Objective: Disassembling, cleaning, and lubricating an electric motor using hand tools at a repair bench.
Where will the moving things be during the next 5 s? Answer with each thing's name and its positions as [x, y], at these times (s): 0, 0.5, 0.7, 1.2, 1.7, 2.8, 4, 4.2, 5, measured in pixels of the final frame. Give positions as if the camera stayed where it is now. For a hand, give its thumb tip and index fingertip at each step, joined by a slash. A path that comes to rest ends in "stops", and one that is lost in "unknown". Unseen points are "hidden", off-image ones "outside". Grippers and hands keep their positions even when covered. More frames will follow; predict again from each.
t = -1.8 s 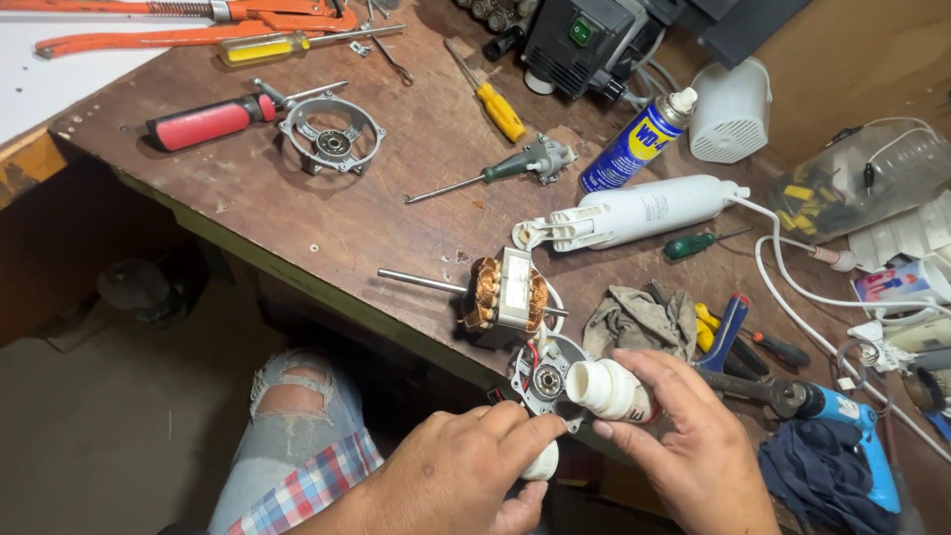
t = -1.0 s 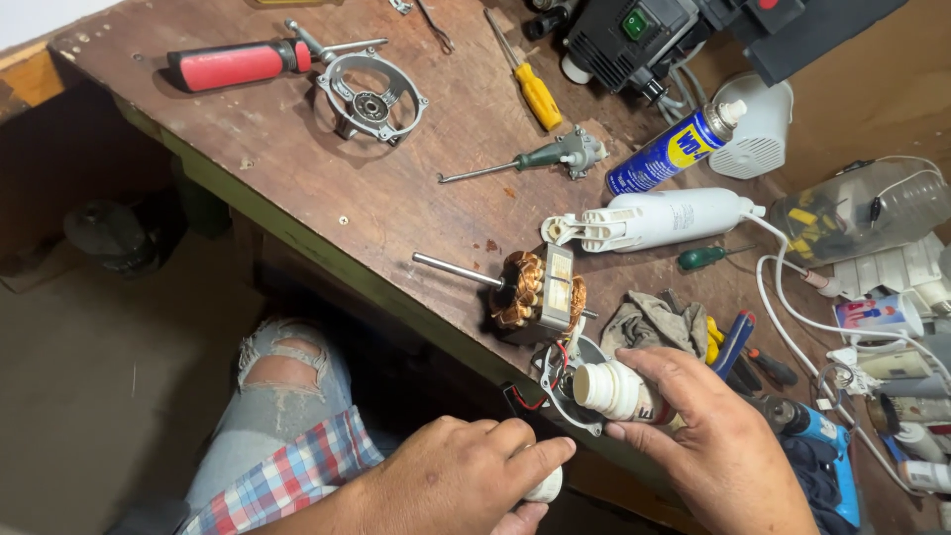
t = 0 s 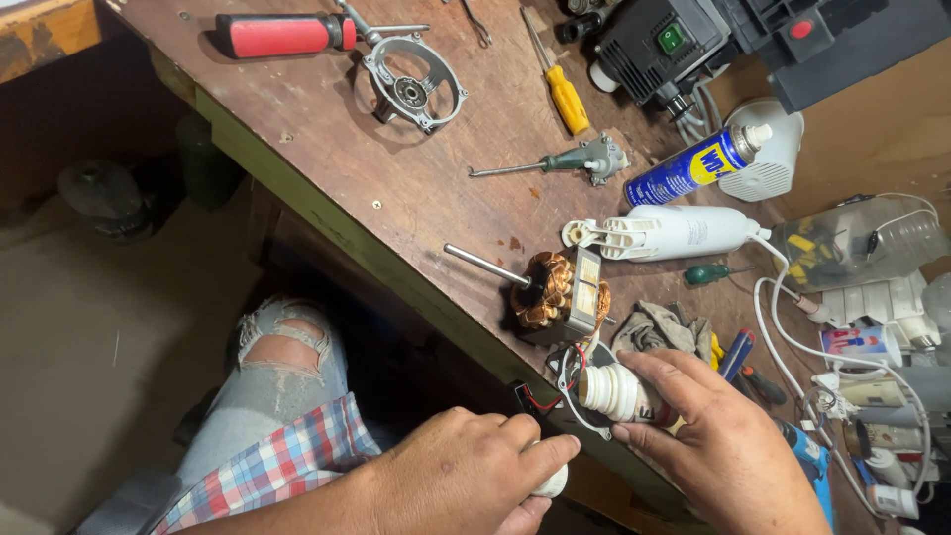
small white oil bottle: [626, 394] [646, 400] [648, 407] [621, 467] [566, 518] hidden [574, 253] [520, 288] [578, 383]
white bottle cap: [551, 480] [549, 468] [539, 448] [609, 458] [599, 532] hidden [520, 226] [468, 267] [531, 358]
left hand: [539, 505]/[568, 447] [541, 493]/[574, 430] [537, 477]/[575, 407] [635, 507]/[620, 431] outside/[612, 521] outside/[816, 527] [542, 253]/[562, 185] [487, 289]/[502, 230] [555, 373]/[559, 315]
right hand: [619, 435]/[617, 360] [631, 438]/[642, 371] [633, 443]/[645, 376] [595, 506]/[623, 427] outside/[562, 469] [603, 491]/[606, 400] [616, 375]/[606, 305] [618, 358]/[600, 295] [588, 469]/[620, 389]

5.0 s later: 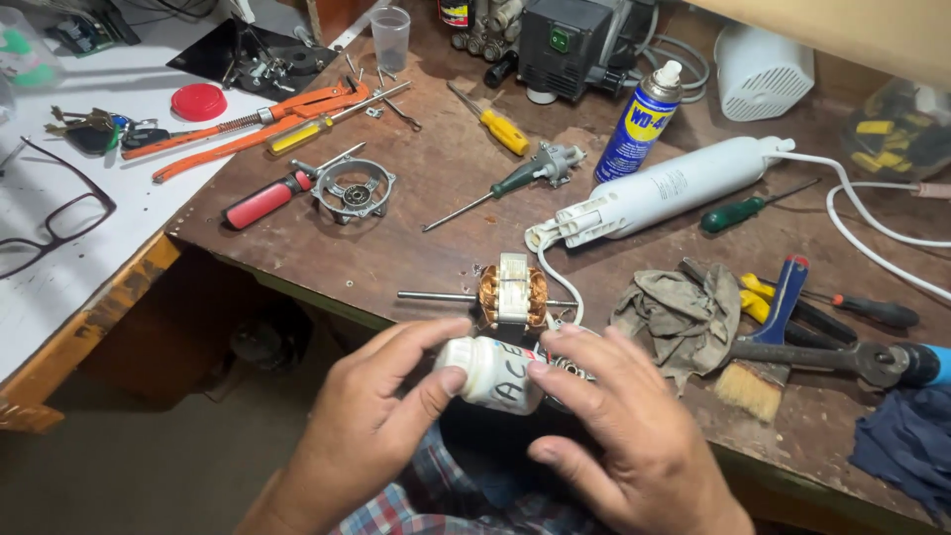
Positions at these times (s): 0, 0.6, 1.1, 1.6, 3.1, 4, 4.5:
small white oil bottle: [498, 376] [408, 145] stops
white bottle cap: [453, 367] [418, 202] [401, 123] stops
copper-wound motor core with shaft: [513, 296] [513, 296] [513, 296] [500, 308] [519, 340] [530, 340] [507, 322]
round metal motor end cover with wires: [566, 361] [566, 361] [581, 375] [600, 367] [577, 349] [559, 341] [549, 323]
left hand: [457, 373]/[465, 326] [402, 122]/[401, 116] [510, 343]/[507, 228] [508, 364]/[506, 260] [509, 379]/[531, 290] [524, 374]/[538, 296] [507, 373]/[523, 270]
right hand: [539, 450]/[537, 370] [617, 441]/[663, 356] [555, 427]/[619, 338] [564, 414]/[631, 330] [572, 409]/[616, 296] [554, 404]/[596, 301] [535, 384]/[563, 285]

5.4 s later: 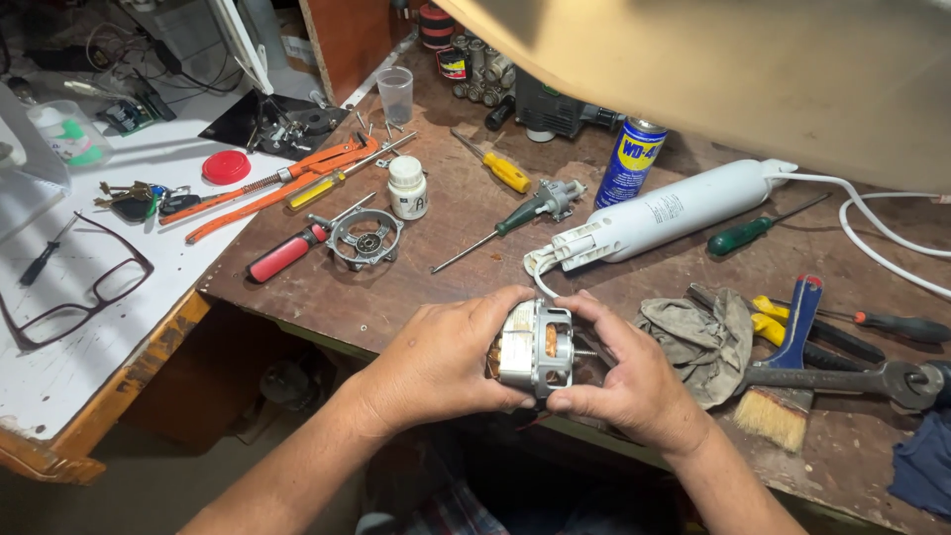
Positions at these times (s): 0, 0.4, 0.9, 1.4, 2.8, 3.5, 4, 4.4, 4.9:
copper-wound motor core with shaft: [517, 351] [520, 354] [520, 356] [519, 348] [531, 334] [548, 327] [550, 323] [581, 302] [617, 273]
round metal motor end cover with wires: [556, 351] [559, 355] [554, 360] [551, 356] [568, 337] [586, 328] [588, 325] [606, 318] [626, 309]
round metal motor end cover with pivot rod: [364, 238] [364, 238] [364, 238] [364, 238] [364, 238] [364, 238] [375, 235] [384, 229] [402, 238]
left hand: [525, 409]/[535, 298] [530, 411]/[532, 300] [526, 421]/[535, 300] [523, 412]/[535, 285] [519, 384]/[522, 297] [380, 238]/[367, 182] [387, 272]/[361, 208] [399, 262]/[368, 194] [427, 268]/[395, 205]
right hand: [549, 403]/[557, 303] [554, 405]/[557, 305] [548, 414]/[556, 314] [539, 412]/[557, 309] [530, 389]/[549, 284] [543, 375]/[554, 287] [536, 379]/[551, 283] [595, 314]/[580, 248] [647, 281]/[624, 234]

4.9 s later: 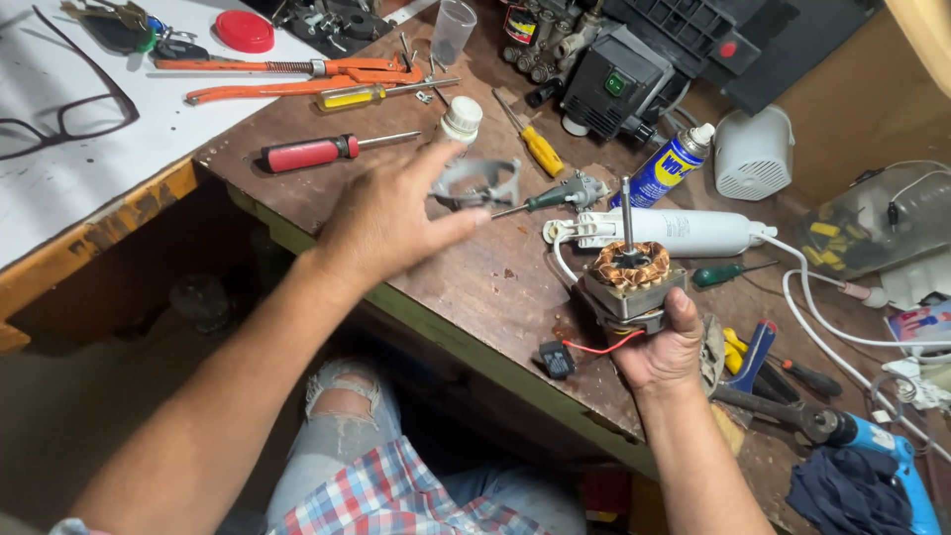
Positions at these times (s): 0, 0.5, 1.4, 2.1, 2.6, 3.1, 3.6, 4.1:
copper-wound motor core with shaft: [633, 279] [618, 290] [595, 298] [593, 301] [598, 304] [616, 308] [630, 303] [615, 305]
round metal motor end cover with pivot rod: [475, 183] [528, 220] [534, 219] [533, 243] [559, 261] [591, 270] [604, 291] [584, 295]
left hand: [486, 221]/[468, 146] [510, 156]/[532, 220] [509, 161]/[576, 242] [537, 193]/[545, 238] [583, 284]/[571, 225] [604, 317]/[602, 240] [637, 339]/[608, 261] [625, 347]/[591, 265]
right hand: [665, 293]/[646, 246] [642, 303]/[621, 247] [608, 317]/[608, 254] [598, 320]/[609, 257] [607, 321]/[610, 257] [617, 333]/[623, 262] [604, 346]/[613, 266] [599, 353]/[595, 273]

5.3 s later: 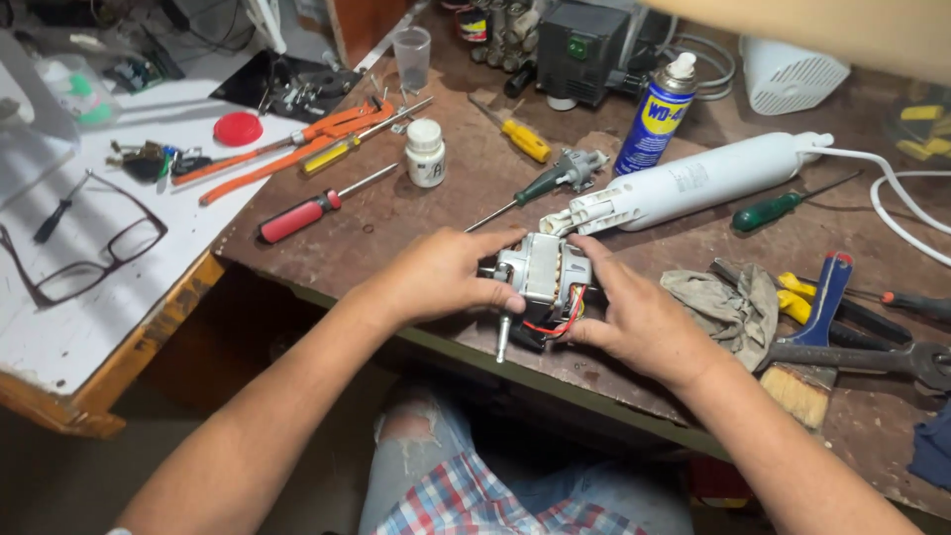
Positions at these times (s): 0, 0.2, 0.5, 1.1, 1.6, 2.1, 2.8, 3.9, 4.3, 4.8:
copper-wound motor core with shaft: [541, 276] [544, 278] [537, 266] [543, 283] [569, 286] [595, 281] [552, 308] [545, 285] [531, 266] [524, 270]
round metal motor end cover with wires: [575, 279] [578, 279] [572, 266] [578, 282] [602, 283] [625, 287] [590, 309] [596, 289] [591, 253] [573, 251]
round metal motor end cover with pivot rod: [511, 272] [513, 276] [506, 264] [511, 283] [534, 278] [564, 290] [520, 308] [502, 285] [490, 262] [489, 283]
left hand: [528, 301]/[523, 235] [532, 307]/[525, 234] [536, 284]/[534, 232] [528, 330]/[516, 239] [536, 326]/[547, 236] [535, 282]/[558, 233] [533, 359]/[544, 258] [538, 349]/[530, 237] [534, 269]/[525, 248] [515, 256]/[509, 264]
right hand: [564, 335]/[573, 236] [557, 334]/[570, 236] [552, 313]/[565, 224] [552, 346]/[563, 237] [592, 340]/[578, 225] [579, 341]/[582, 235] [563, 371]/[578, 250] [587, 348]/[597, 240] [638, 302]/[616, 201] [624, 283]/[606, 242]

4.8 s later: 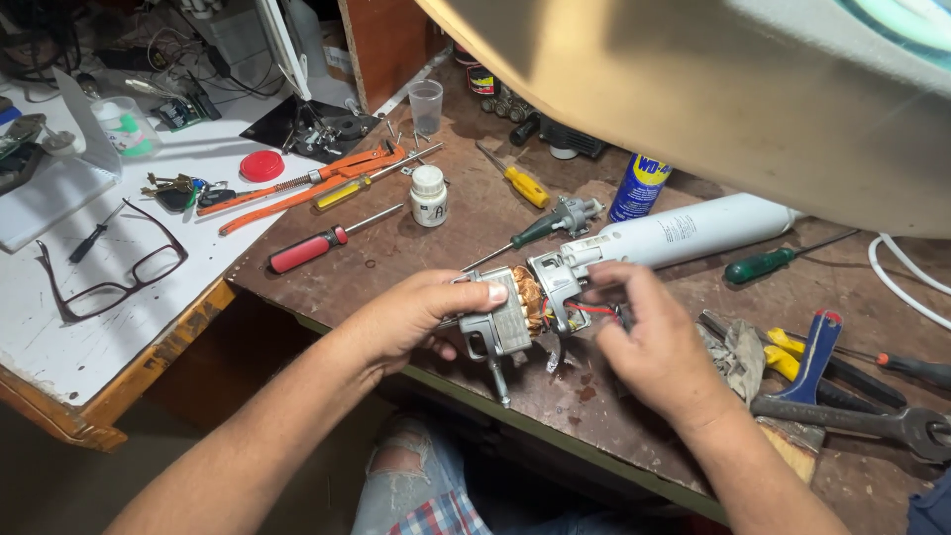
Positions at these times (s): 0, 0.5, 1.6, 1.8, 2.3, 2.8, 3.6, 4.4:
copper-wound motor core with shaft: [513, 309] [524, 340] [525, 344] [529, 346] [536, 364] [539, 367] [551, 381] [560, 370]
round metal motor end cover with wires: [562, 293] [579, 330] [583, 343] [584, 347] [573, 360] [574, 367] [580, 389] hidden
round metal motor end cover with pivot rod: [478, 320] [486, 350] [489, 345] [492, 349] [504, 364] [510, 366] [509, 367] [495, 353]
left hand: [502, 295]/[501, 302] [516, 328]/[514, 334] [516, 395]/[514, 290] [514, 398]/[515, 293] [522, 417]/[522, 311] [519, 416]/[528, 312] [514, 450]/[494, 330] [500, 415]/[505, 304]
right hand: [610, 327]/[593, 285] [566, 388]/[565, 284] [550, 402]/[570, 294] [551, 405]/[567, 294] [543, 420]/[559, 307] [539, 427]/[558, 317] [547, 417]/[548, 330] [549, 403]/[563, 318]

